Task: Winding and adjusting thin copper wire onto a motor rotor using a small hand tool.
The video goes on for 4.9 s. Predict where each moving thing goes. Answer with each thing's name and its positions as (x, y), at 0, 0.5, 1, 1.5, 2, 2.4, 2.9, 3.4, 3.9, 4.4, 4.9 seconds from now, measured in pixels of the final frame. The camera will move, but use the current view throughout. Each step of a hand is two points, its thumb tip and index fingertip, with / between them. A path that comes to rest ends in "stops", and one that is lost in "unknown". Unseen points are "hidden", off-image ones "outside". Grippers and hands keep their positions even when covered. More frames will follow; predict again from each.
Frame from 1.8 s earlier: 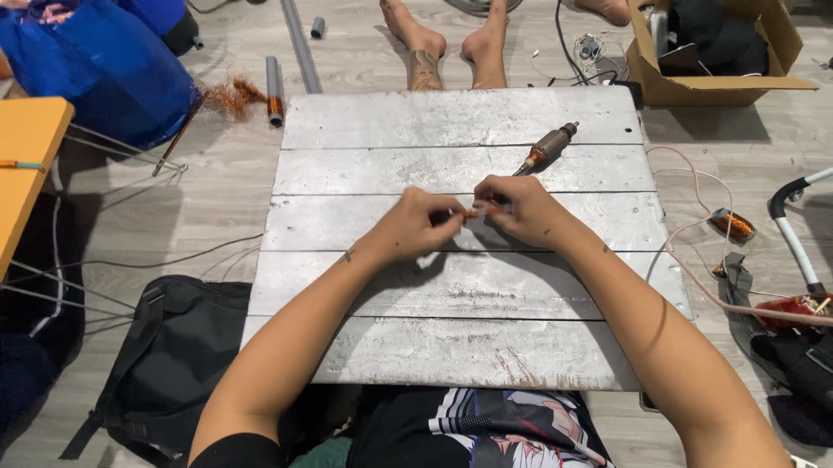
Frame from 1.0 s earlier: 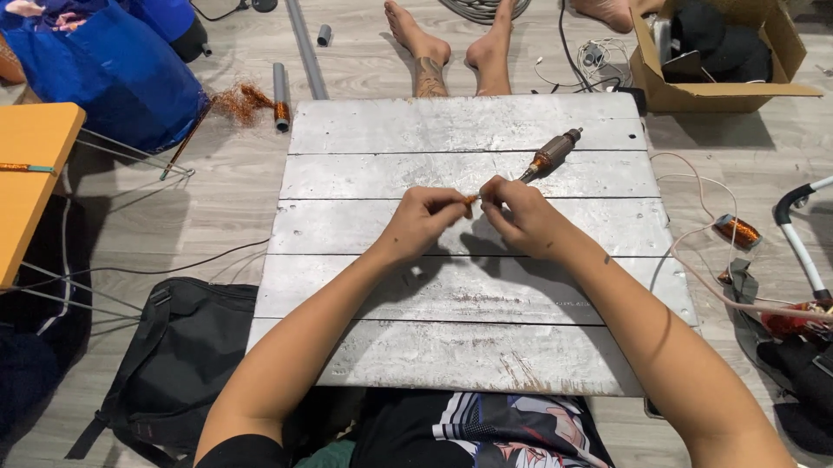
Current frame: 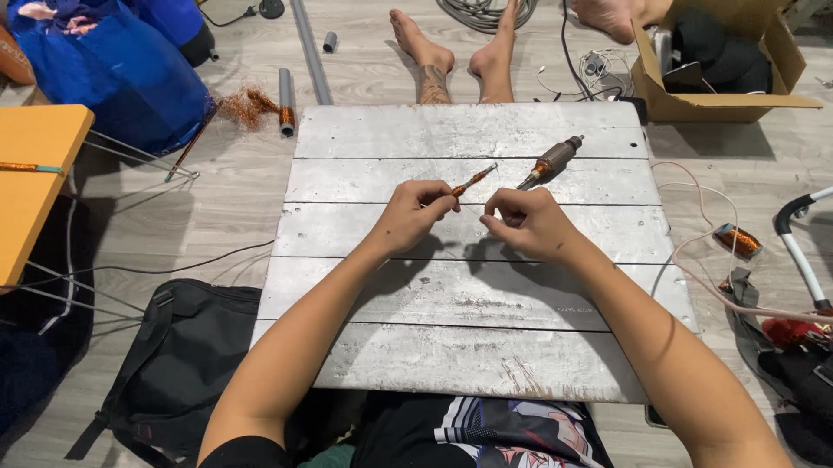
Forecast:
thin metal tool wrapped in copper wire: (462, 189) (486, 256) (466, 198) (492, 250) (464, 209) (467, 199) (483, 226) (466, 214) (478, 207) (465, 216) (480, 250)
left hand: (453, 199)/(457, 210) (472, 258)/(475, 268) (457, 207)/(456, 218) (477, 249)/(472, 266) (459, 216)/(454, 221) (456, 207)/(455, 219) (472, 225)/(471, 238) (463, 222)/(457, 223) (469, 215)/(467, 218) (462, 224)/(456, 225) (468, 250)/(469, 253)

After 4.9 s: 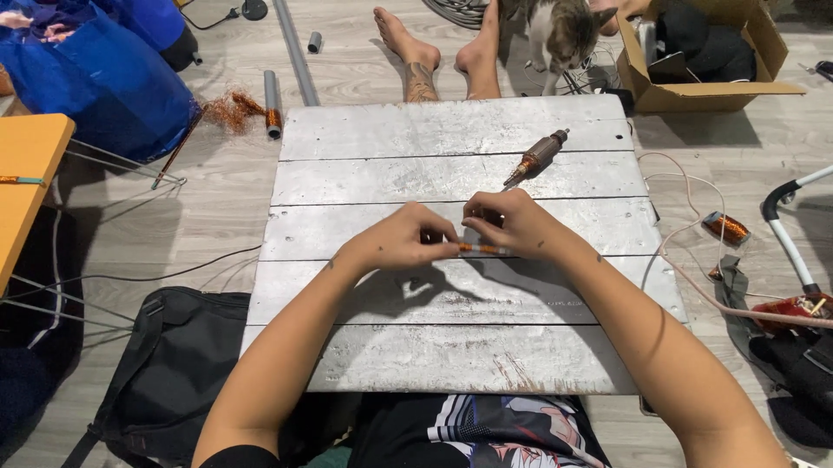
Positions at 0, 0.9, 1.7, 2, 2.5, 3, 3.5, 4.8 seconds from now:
thin metal tool wrapped in copper wire: (469, 247) (476, 257) (470, 201) (482, 262) (455, 190) (463, 214) (450, 209) (450, 195)
left hand: (457, 248)/(458, 251) (460, 257)/(464, 263) (464, 208)/(458, 225) (476, 264)/(465, 277) (448, 200)/(444, 209) (450, 220)/(458, 227) (444, 218)/(444, 225) (437, 202)/(439, 209)
right hand: (468, 220)/(468, 219) (472, 228)/(472, 224) (478, 210)/(468, 203) (481, 219)/(483, 222) (478, 219)/(477, 219) (480, 208)/(478, 203) (473, 222)/(471, 218) (469, 223)/(467, 219)

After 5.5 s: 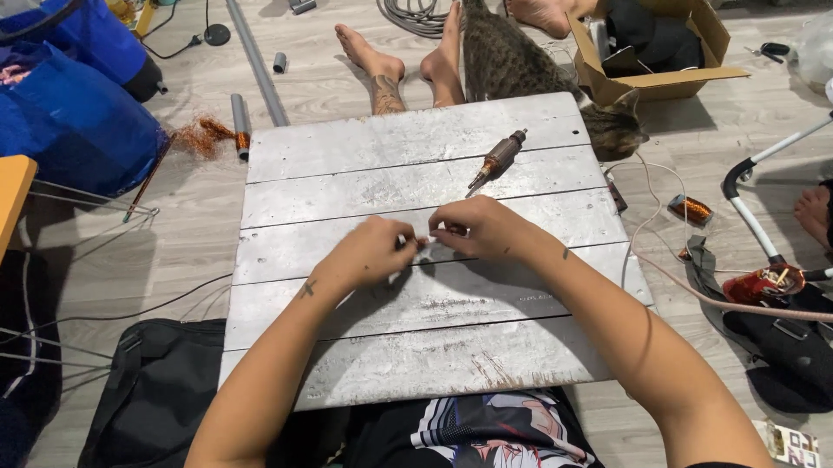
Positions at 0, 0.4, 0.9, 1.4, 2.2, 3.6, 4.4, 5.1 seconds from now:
thin metal tool wrapped in copper wire: (420, 241) (411, 202) (432, 226) (424, 245) (413, 210) (414, 207) (415, 226) (426, 239)
left hand: (414, 248)/(413, 252) (403, 209)/(404, 214) (430, 233)/(423, 245) (437, 254)/(421, 256) (406, 217)/(405, 230) (404, 212)/(406, 229) (412, 232)/(408, 247) (412, 241)/(414, 261)

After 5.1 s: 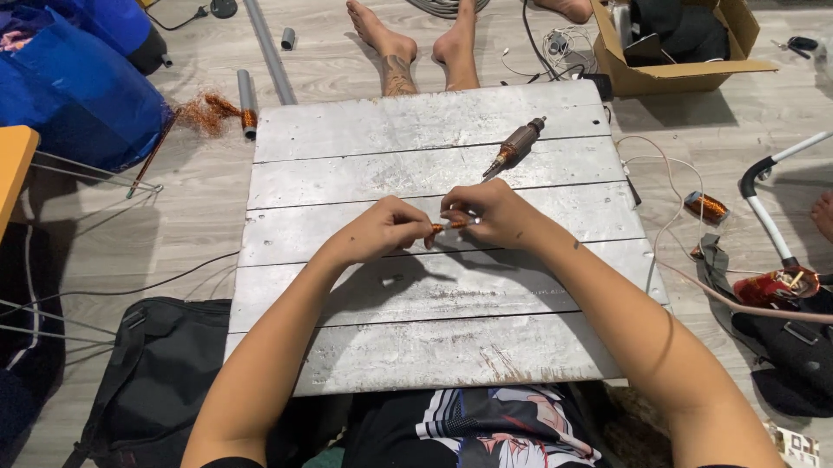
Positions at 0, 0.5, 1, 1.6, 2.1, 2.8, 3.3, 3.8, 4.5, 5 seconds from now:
thin metal tool wrapped in copper wire: (440, 227) (428, 203) (427, 195) (428, 215) (436, 231) (430, 211) (426, 198) (426, 214) (421, 213) (440, 248)
left hand: (425, 229)/(427, 250) (418, 209)/(419, 227) (416, 199)/(419, 224) (420, 224)/(421, 243) (424, 229)/(426, 250) (421, 210)/(424, 231) (411, 204)/(416, 224) (419, 222)/(415, 235) (413, 221)/(410, 237) (426, 248)/(426, 261)

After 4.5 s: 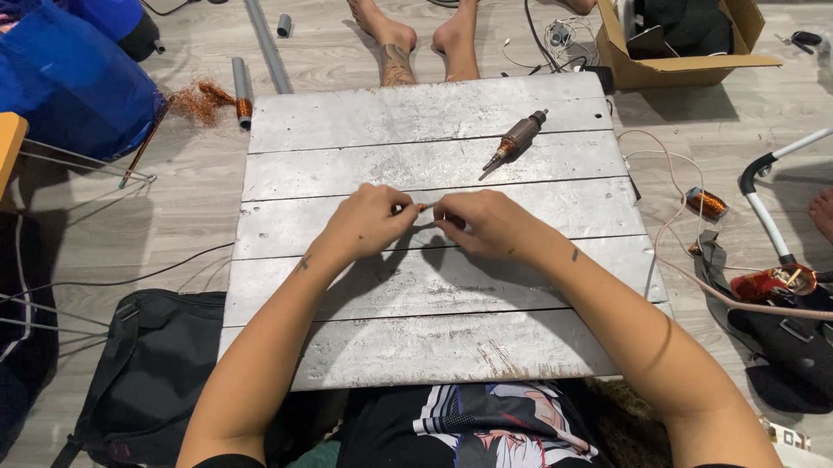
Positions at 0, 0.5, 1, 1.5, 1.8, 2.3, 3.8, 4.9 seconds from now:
thin metal tool wrapped in copper wire: (422, 207) (441, 242) (429, 197) (424, 200) (426, 195) (428, 200) (438, 246) (427, 181)
left hand: (413, 214)/(410, 230) (427, 242)/(426, 255) (415, 201)/(412, 222) (417, 207)/(415, 223) (415, 199)/(421, 220) (420, 206)/(423, 224) (430, 247)/(426, 266) (419, 187)/(411, 207)
right hand: (443, 225)/(444, 218) (446, 204)/(449, 203) (443, 222)/(444, 222) (444, 224)/(439, 219) (443, 211)/(440, 206) (441, 220)/(448, 217) (444, 213)/(442, 211) (446, 211)/(445, 207)

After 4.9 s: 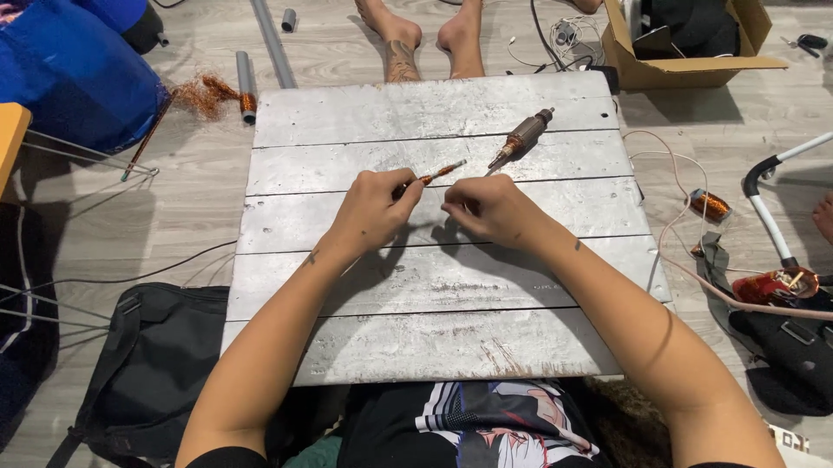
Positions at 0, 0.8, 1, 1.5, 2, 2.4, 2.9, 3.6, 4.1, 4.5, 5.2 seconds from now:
thin metal tool wrapped in copper wire: (429, 178) (441, 217) (440, 230) (448, 229) (440, 211) (433, 189) (437, 198) (430, 186) (450, 241) (429, 190) (436, 216)
left hand: (421, 184)/(413, 205) (439, 219)/(435, 233) (434, 236)/(432, 231) (438, 229)/(430, 243) (435, 216)/(421, 234) (425, 198)/(417, 204) (426, 203)/(433, 219) (421, 191)/(420, 212) (435, 243)/(438, 254) (422, 197)/(420, 216) (434, 223)/(424, 228)

